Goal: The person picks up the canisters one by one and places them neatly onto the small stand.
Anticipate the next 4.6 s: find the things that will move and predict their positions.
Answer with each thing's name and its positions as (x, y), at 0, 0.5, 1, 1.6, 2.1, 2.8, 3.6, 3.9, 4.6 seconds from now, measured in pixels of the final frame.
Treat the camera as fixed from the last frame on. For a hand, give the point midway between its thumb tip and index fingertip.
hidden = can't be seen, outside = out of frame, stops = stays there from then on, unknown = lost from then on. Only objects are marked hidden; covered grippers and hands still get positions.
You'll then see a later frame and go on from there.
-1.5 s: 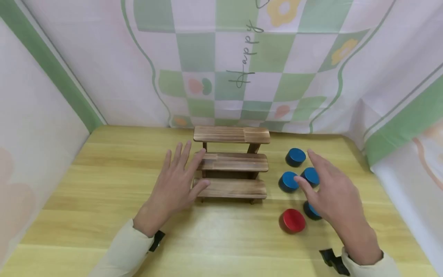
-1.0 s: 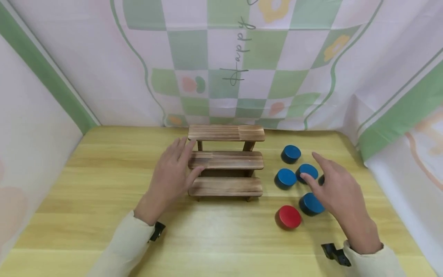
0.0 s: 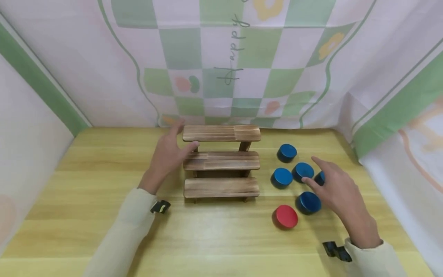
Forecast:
blue round canister: (308, 203) (308, 203) (308, 203) (308, 202) (311, 200) (309, 189) (290, 168) (278, 156) (249, 136)
right hand: (316, 170) (314, 176) (316, 192) (318, 203) (321, 200) (318, 189) (300, 167) (288, 156) (260, 136)

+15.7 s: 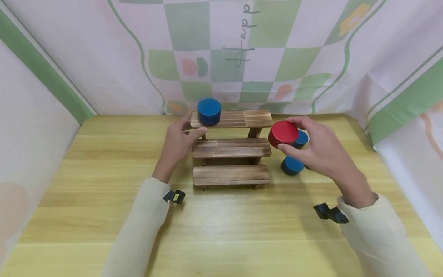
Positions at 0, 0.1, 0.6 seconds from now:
red round canister: (283, 135) (281, 131) (271, 116)
right hand: (293, 134) (289, 130) (280, 116)

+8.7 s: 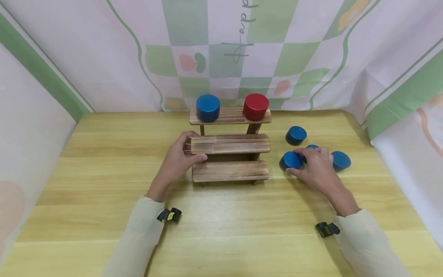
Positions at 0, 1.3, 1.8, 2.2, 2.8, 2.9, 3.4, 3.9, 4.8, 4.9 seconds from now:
blue round canister: (291, 162) (292, 157) (278, 152) (267, 151) (243, 149) (240, 148) (225, 147) (216, 143) (210, 140) (210, 140)
right hand: (300, 161) (301, 155) (287, 151) (275, 150) (251, 148) (248, 148) (233, 147) (224, 141) (217, 139) (218, 139)

